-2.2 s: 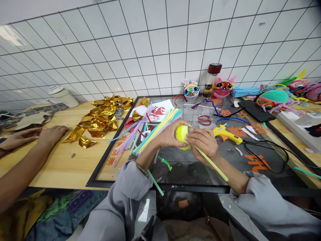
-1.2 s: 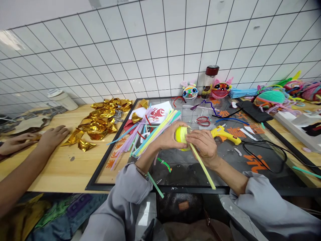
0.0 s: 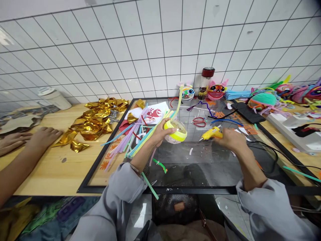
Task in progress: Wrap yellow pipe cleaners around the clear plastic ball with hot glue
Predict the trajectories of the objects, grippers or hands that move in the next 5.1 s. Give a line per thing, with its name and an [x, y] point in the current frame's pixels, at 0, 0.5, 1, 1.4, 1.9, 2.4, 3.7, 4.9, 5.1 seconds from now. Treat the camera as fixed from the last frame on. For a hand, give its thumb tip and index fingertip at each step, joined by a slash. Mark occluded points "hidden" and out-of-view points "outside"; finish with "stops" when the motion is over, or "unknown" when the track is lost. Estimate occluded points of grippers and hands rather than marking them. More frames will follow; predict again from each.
clear plastic ball wrapped in yellow: [176, 132] [180, 135] [184, 137] stops
yellow pipe cleaner: [180, 102] [193, 110] [205, 118] [208, 119] [213, 121] [216, 126] [210, 133] [217, 134] [217, 135]
yellow hot glue gun: [213, 133] [213, 120] [208, 122] stops
left hand: [176, 130]/[172, 121] [183, 136]/[179, 124] [187, 142]/[182, 127] [188, 143]/[183, 128] [189, 143]/[184, 127] [188, 143]/[184, 127] [186, 142]/[182, 125] [187, 145]/[185, 127] [187, 145]/[185, 127]
right hand: [212, 138]/[220, 137] [210, 127]/[217, 122] [204, 129]/[212, 125] [203, 129]/[212, 125] stops

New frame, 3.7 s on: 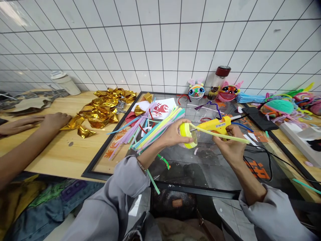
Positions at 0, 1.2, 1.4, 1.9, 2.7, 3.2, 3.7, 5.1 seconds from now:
yellow pipe cleaner: [220, 135] [228, 137] [227, 138] [226, 140] [219, 142] [220, 138] [224, 131] [225, 138]

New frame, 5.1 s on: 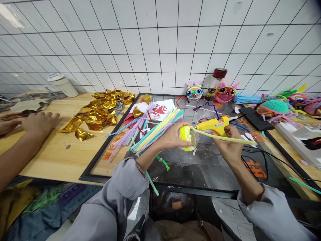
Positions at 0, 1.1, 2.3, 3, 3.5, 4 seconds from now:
yellow pipe cleaner: [223, 138] [222, 137] [222, 142] [219, 144] stops
yellow hot glue gun: [215, 125] [212, 134] [225, 140] stops
right hand: [212, 133]/[220, 131] [197, 135]/[197, 127] [197, 135]/[194, 137] [194, 137]/[191, 139] stops

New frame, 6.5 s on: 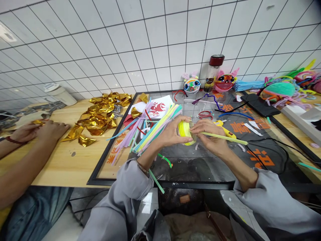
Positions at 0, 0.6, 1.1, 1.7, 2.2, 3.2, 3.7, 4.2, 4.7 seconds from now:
yellow pipe cleaner: [221, 137] [221, 137] [221, 137] [220, 138] [219, 140] [219, 140] [218, 144] [218, 141] [218, 141]
left hand: [192, 141]/[189, 124] [192, 141]/[189, 120] [192, 141]/[190, 123] [192, 142]/[189, 124] [192, 141]/[188, 124] [190, 130]/[188, 124] stops

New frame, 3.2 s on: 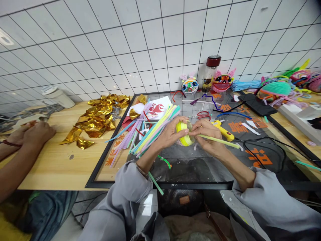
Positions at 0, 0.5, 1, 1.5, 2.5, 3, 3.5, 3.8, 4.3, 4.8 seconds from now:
left hand: [188, 131]/[186, 125] [187, 131]/[186, 125] [188, 132]/[186, 120] [188, 132]/[188, 121] [188, 132]/[188, 120] [189, 132]/[186, 119] [189, 132]/[186, 125] [190, 132]/[187, 125] [191, 141]/[187, 126] [191, 148]/[188, 125]

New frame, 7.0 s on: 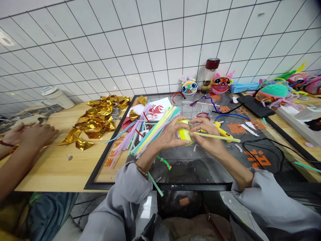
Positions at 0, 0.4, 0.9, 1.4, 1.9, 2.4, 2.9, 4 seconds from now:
yellow pipe cleaner: [215, 137] [209, 145] [208, 152] [211, 150] [211, 152] [211, 148] [210, 149] [210, 146]
right hand: [189, 133]/[190, 134] [196, 127]/[191, 125] [194, 124]/[187, 124] [196, 123]/[190, 129] [196, 122]/[188, 125] [194, 124]/[186, 123] [194, 124]/[185, 125] [192, 128]/[184, 124]

